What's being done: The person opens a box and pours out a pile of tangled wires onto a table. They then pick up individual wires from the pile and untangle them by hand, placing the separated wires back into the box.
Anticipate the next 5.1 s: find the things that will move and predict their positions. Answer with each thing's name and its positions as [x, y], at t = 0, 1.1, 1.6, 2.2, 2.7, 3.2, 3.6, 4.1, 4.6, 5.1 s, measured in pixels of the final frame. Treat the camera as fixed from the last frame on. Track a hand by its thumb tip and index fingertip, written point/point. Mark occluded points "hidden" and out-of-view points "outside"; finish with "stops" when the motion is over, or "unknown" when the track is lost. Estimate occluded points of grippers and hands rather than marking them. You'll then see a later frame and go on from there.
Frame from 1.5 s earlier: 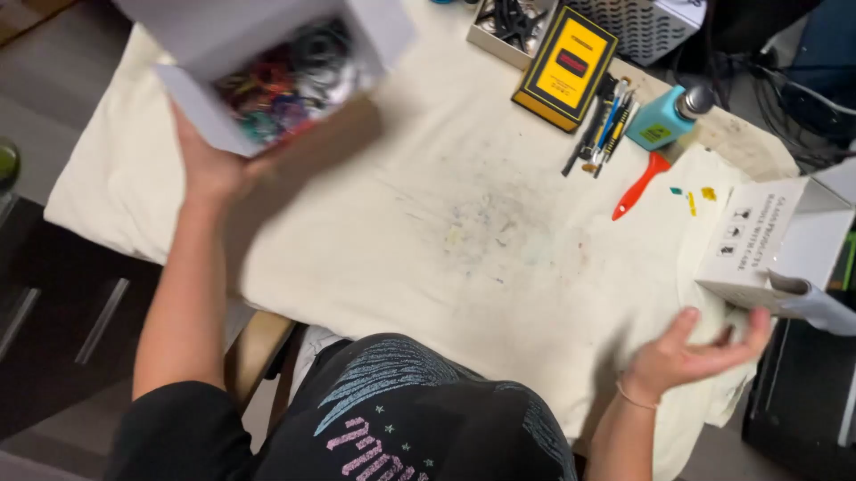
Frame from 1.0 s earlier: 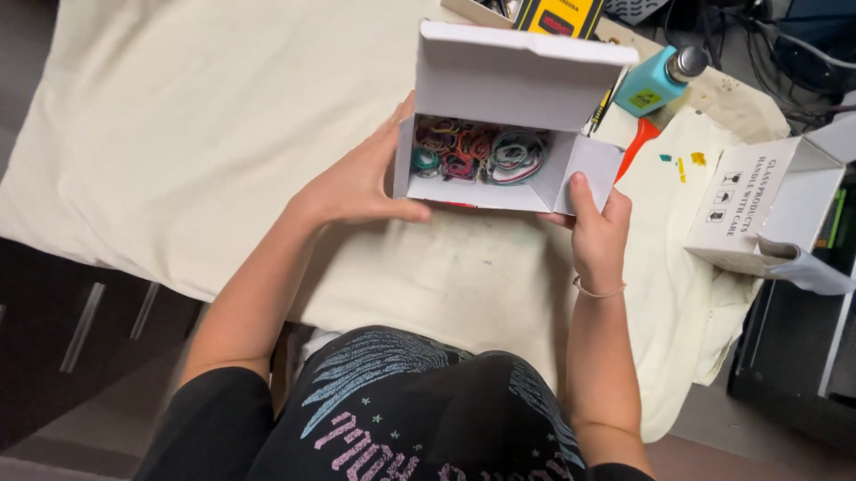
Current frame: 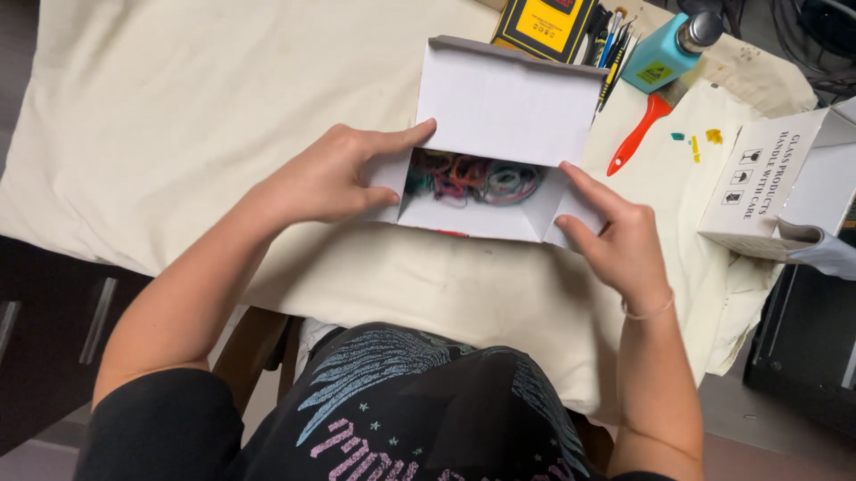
white cardboard box with red fragile tape: [488, 167] [577, 159] [570, 162] [374, 70] [570, 95] [496, 148] [347, 93] [267, 87] stops
pile of tangled multicolored wires: [472, 179] [411, 210] [421, 217] [438, 228] [438, 228] [438, 228] [438, 228] [426, 206] [487, 219] [472, 223]
blue jumper wire: hidden hidden hidden hidden hidden hidden hidden hidden [506, 177] [424, 92]
left hand: [388, 202]/[428, 129] [420, 167]/[433, 176] [442, 219]/[455, 223] [278, 121]/[245, 33] [444, 157]/[438, 90] [403, 137]/[347, 73] [253, 95]/[227, 60] [347, 191]/[223, 198] [470, 202]/[471, 162] [474, 169]/[478, 172]
right hand: [564, 222]/[567, 170] [575, 245]/[575, 247] [613, 216]/[656, 226] [573, 191]/[596, 168] [479, 137]/[481, 128] [478, 204]/[491, 221] [482, 239]/[503, 243] [486, 210]/[474, 190] [551, 189]/[534, 186] [478, 157]/[479, 153]

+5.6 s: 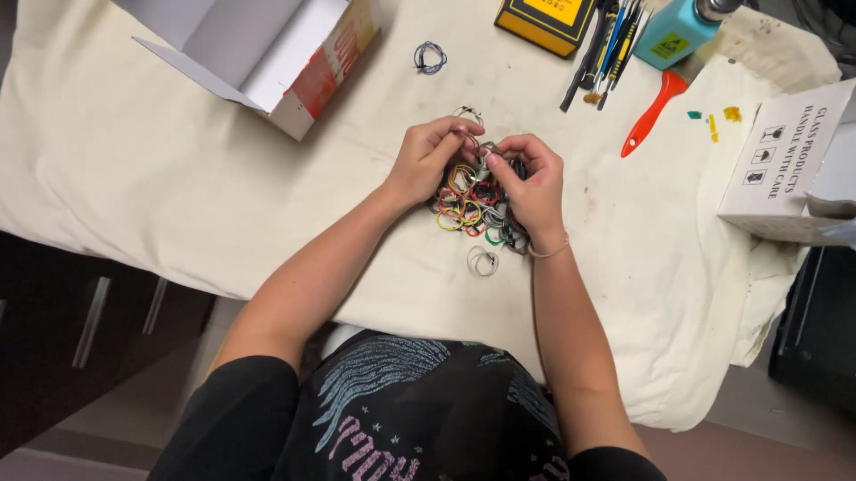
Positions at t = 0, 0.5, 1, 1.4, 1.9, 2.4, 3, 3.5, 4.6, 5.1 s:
pile of tangled multicolored wires: [476, 200] [494, 211] stops
brown jumper wire: [492, 151] [522, 151] [517, 140] [510, 146] [506, 144] [500, 145] [516, 160] [503, 154] [502, 157] [512, 149]
left hand: [461, 133]/[482, 132] [440, 127]/[449, 138] [504, 148]/[510, 133] [498, 159]/[497, 146] [491, 154]/[494, 141] [486, 147]/[489, 139] [501, 178]/[510, 166] [491, 150]/[500, 138] [486, 144]/[492, 172] [486, 140]/[477, 112]
right hand: [488, 155]/[497, 145] [535, 146]/[537, 140] [527, 150]/[532, 142] [495, 174]/[516, 147] [509, 156]/[506, 165] [507, 166]/[524, 140] [527, 157]/[525, 150] [513, 164]/[513, 158] [523, 182]/[522, 186] [535, 171]/[532, 178]

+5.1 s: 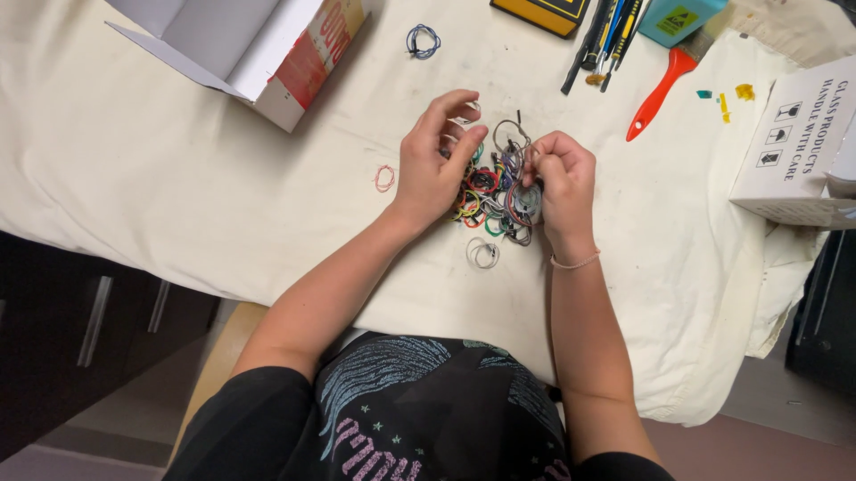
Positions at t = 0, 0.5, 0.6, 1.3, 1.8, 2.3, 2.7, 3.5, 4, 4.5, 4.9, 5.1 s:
brown jumper wire: [511, 134] [512, 142] [512, 141] [512, 127] [498, 114] [435, 114] [505, 145] hidden hidden [266, 38] stops
white jumper wire: [464, 110] [464, 110] [464, 110] [464, 110] [464, 110] [464, 110] [464, 110] [464, 110] [464, 110] [471, 115] [508, 139] [504, 144]
left hand: [482, 124]/[472, 93] [499, 158]/[509, 154] [497, 156]/[508, 154] [443, 96]/[449, 101] [392, 70]/[389, 55] [328, 48]/[343, 39] [468, 121]/[477, 117] outside/[228, 2] unknown
right hand: [536, 157]/[532, 164] [527, 161]/[523, 170] [525, 165]/[522, 173] [579, 167]/[579, 181] [602, 145]/[598, 159] [559, 182]/[552, 194] [572, 134]/[570, 136] [547, 118]/[543, 119] [547, 121]/[543, 120] [541, 122]/[538, 115] [513, 141]/[510, 130] [510, 149]/[509, 140]

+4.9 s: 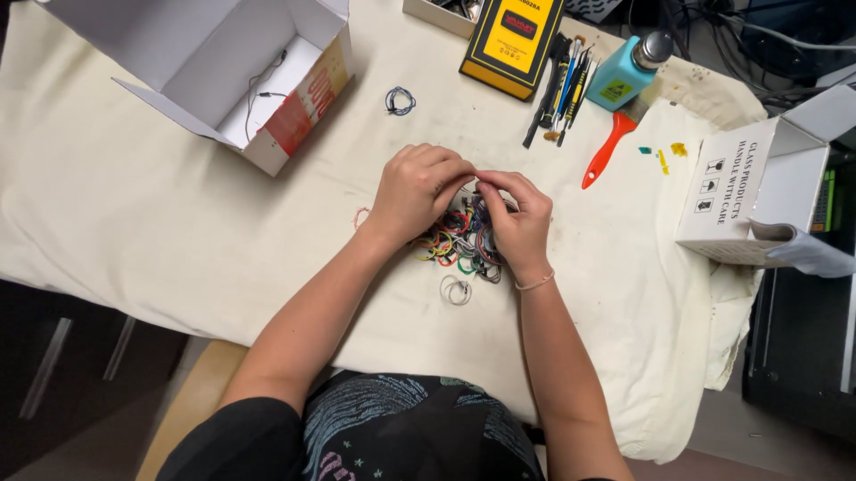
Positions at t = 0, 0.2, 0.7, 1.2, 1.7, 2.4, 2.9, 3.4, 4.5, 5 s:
white jumper wire: [475, 179] [471, 184] [477, 181] [474, 173] [485, 187] [472, 185] [478, 171] [470, 162] [473, 179] [471, 183]
left hand: [471, 173]/[472, 171] [464, 178]/[469, 176] [466, 174]/[475, 168] [464, 164]/[468, 158] [473, 188]/[482, 180] [467, 188]/[462, 182] [468, 170]/[463, 165] [428, 137]/[432, 140] [472, 183]/[484, 172] [476, 186]/[481, 175]
right hand: [479, 181]/[477, 171] [477, 188]/[475, 180] [484, 186]/[487, 183] [486, 184]/[494, 170] [498, 179]/[499, 174] [480, 192]/[484, 183] [496, 180]/[499, 175] [500, 179]/[499, 180] [495, 188]/[494, 185] [491, 193]/[487, 181]

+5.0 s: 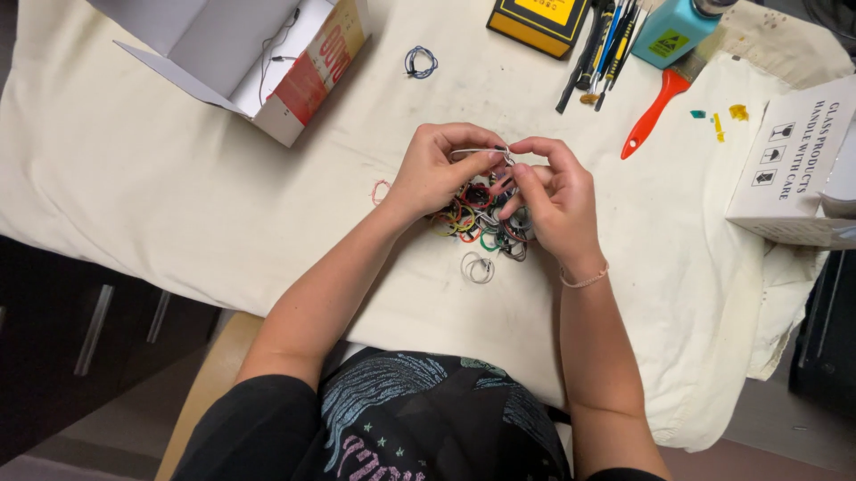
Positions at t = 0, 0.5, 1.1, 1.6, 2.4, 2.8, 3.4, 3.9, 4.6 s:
white jumper wire: [495, 152] [498, 158] [508, 163] [508, 158] [493, 181] [504, 183] [524, 171] [514, 162] [532, 219]
left hand: [500, 156]/[507, 143] [502, 161]/[511, 152] [502, 159]/[508, 148] [502, 158]/[509, 152] [504, 162]/[506, 163] [483, 180]/[501, 186] [504, 171]/[498, 162] [483, 167]/[491, 162] [514, 182]/[525, 181]
right hand: [517, 164]/[513, 150] [508, 166]/[515, 164] [510, 158]/[510, 157] [512, 159]/[517, 160] [515, 164]/[519, 166] [516, 167]/[518, 168] [556, 176]/[551, 191] [538, 175]/[514, 155] [561, 167]/[548, 109]

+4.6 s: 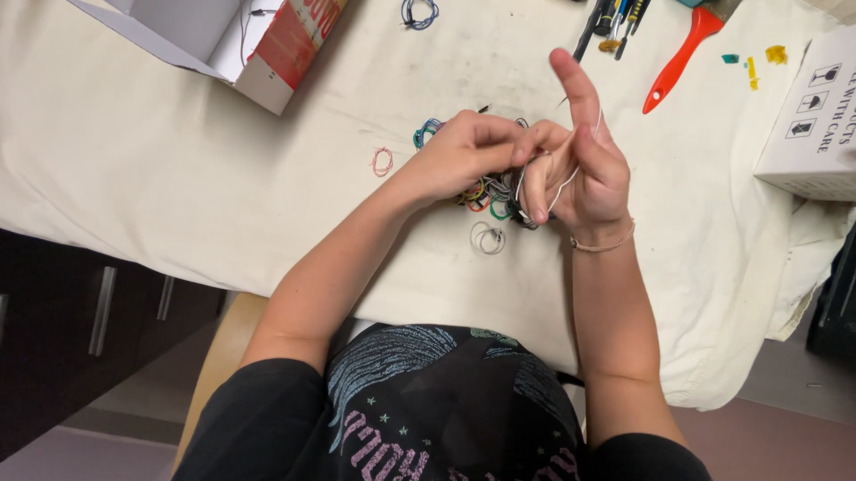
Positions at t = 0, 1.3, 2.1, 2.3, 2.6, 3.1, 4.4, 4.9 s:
white jumper wire: [546, 184] [485, 25] [506, 89] [268, 12] outside outside stops
blue jumper wire: [419, 12] [419, 12] [419, 12] [419, 12] [419, 12] [463, 11] [511, 100] [516, 123]
left hand: [529, 145]/[540, 144] [452, 50]/[451, 44] [507, 123]/[488, 105] [317, 6]/[298, 16] outside [455, 29]/[447, 38] [482, 79]/[492, 89] [494, 116]/[486, 93]
right hand: [581, 126]/[565, 59] [571, 103]/[572, 102] [519, 127]/[534, 119] [540, 121]/[546, 106] [533, 122]/[533, 112] [548, 117]/[546, 105] [553, 109]/[549, 110] [566, 114]/[555, 126]

